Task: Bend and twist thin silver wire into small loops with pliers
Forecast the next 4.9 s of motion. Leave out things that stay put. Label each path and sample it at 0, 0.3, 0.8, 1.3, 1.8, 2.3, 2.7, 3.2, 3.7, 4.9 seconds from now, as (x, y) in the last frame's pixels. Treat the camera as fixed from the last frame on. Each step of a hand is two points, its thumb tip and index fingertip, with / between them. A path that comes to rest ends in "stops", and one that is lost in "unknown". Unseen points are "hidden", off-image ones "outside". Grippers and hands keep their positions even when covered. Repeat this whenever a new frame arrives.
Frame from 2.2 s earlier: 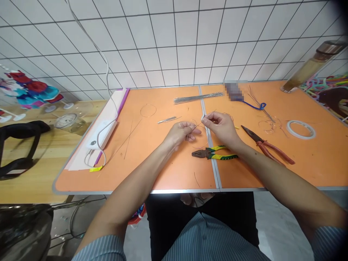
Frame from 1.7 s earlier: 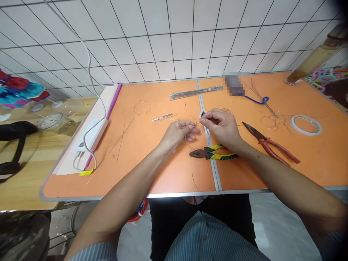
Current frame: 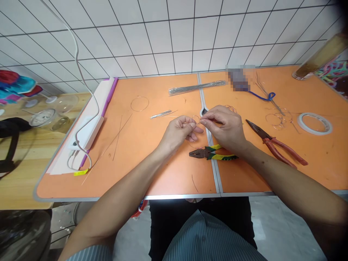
left hand: (198, 123)/(195, 126) (196, 122)/(195, 126) (199, 122)/(195, 126) (199, 121)/(195, 125) (197, 122)/(193, 123) (195, 126)/(192, 124) (192, 122)/(189, 121) (194, 119)/(190, 119) (194, 119)/(192, 122) (193, 118)/(191, 122)
right hand: (203, 119)/(200, 123) (203, 119)/(200, 124) (203, 119)/(200, 123) (202, 120)/(201, 122) (202, 120)/(199, 122) (202, 124)/(197, 127) (197, 127)/(196, 130) (202, 127)/(202, 133) (203, 127)/(201, 131) (205, 125)/(202, 129)

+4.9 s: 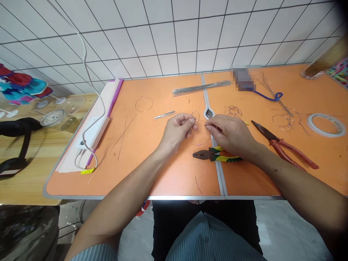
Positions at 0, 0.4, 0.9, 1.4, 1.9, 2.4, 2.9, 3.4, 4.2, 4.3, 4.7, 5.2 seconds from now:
left hand: (197, 118)/(195, 123) (197, 119)/(196, 122) (198, 118)/(195, 122) (198, 119)/(196, 123) (199, 120)/(197, 122) (199, 119)/(196, 125) (199, 120)/(196, 124) (199, 123)/(195, 127) (202, 122)/(199, 125) (202, 121)/(199, 125) (201, 123)/(199, 126) (200, 125)/(198, 130)

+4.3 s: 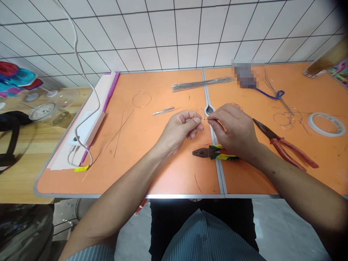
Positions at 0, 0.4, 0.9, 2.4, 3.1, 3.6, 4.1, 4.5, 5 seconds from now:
thin silver wire with loop: (203, 119) (203, 119) (203, 121) (208, 130) (203, 124) (201, 123) stops
left hand: (204, 118)/(201, 122) (202, 120)/(200, 123) (201, 122)/(199, 127) (208, 131)/(206, 135) (203, 123)/(202, 128) (201, 124)/(201, 128) (199, 127)/(200, 129) (200, 126)/(198, 131) (200, 127)/(197, 131)
right hand: (213, 118)/(208, 124) (212, 120)/(210, 126) (212, 120)/(210, 126) (210, 120)/(211, 123) (208, 124)/(205, 127) (208, 122)/(205, 126) (207, 124)/(202, 129) (205, 125)/(201, 128) (209, 125)/(199, 129)

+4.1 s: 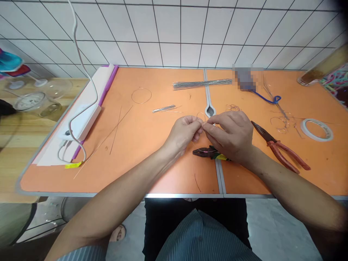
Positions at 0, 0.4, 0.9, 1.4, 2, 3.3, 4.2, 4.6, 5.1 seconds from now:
left hand: (201, 126)/(202, 129) (202, 126)/(200, 130) (201, 126)/(198, 130) (200, 128)/(194, 128) (205, 121)/(196, 129) (206, 126)/(207, 123) (209, 127)/(202, 121) (209, 124)/(203, 131) (214, 126)/(200, 133)
right hand: (209, 123)/(205, 129) (207, 125)/(203, 128) (211, 125)/(202, 129) (210, 129)/(199, 132) (209, 123)/(208, 122) (208, 120)/(213, 125) (209, 120)/(212, 126) (208, 121)/(210, 124) (206, 123)/(207, 124)

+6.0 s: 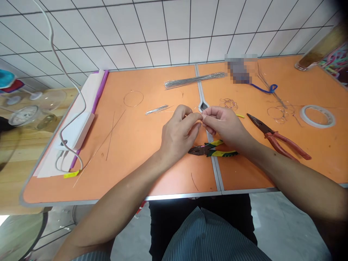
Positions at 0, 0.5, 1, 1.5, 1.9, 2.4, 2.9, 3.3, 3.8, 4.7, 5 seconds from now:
thin silver wire with loop: (202, 118) (197, 117) (197, 117) (196, 118) (196, 120) (192, 121) (194, 120) (193, 124) (186, 121) (180, 114) (187, 111)
small yellow-handled needle-nose pliers: (240, 116) (240, 116) (240, 116) (240, 116) (240, 116) (240, 116) (240, 116) (240, 116) (230, 119) (224, 108) (231, 103)
left hand: (196, 124)/(203, 123) (197, 115)/(193, 117) (200, 116)/(195, 119) (199, 117)/(196, 120) (198, 120)/(197, 128) (195, 119)/(192, 126) (197, 128)/(191, 131) (203, 128)/(194, 131) (194, 116)/(190, 119) (185, 107)/(184, 112) (184, 107)/(184, 111)
right hand: (200, 120)/(203, 122) (198, 117)/(202, 123) (198, 120)/(200, 122) (199, 120)/(200, 122) (199, 122)/(200, 125) (202, 121)/(196, 118) (199, 123)/(198, 128) (199, 123)/(196, 127) (226, 106)/(222, 107) (229, 111)/(227, 111) (226, 94)/(219, 105)

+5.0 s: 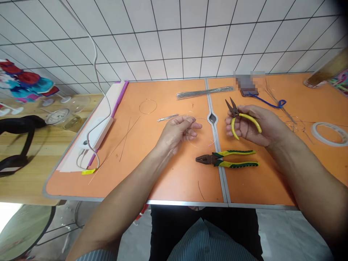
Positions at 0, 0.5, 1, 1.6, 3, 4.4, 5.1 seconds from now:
thin silver wire with loop: (197, 122) (192, 116) (198, 116) (200, 118) (209, 130) (202, 132) (204, 134)
small yellow-handled needle-nose pliers: (239, 117) (244, 109) (221, 123) (217, 127) (226, 127) (209, 143) (223, 129)
left hand: (194, 118)/(194, 122) (187, 115)/(185, 115) (194, 113)/(191, 118) (197, 116)/(196, 121) (207, 128)/(206, 134) (212, 133)/(205, 141) (207, 137)/(206, 138)
right hand: (234, 108)/(227, 118) (233, 113)/(220, 111) (216, 124)/(215, 125) (213, 128)/(217, 129) (204, 129)/(206, 131) (209, 138)/(198, 141) (207, 128)/(210, 132)

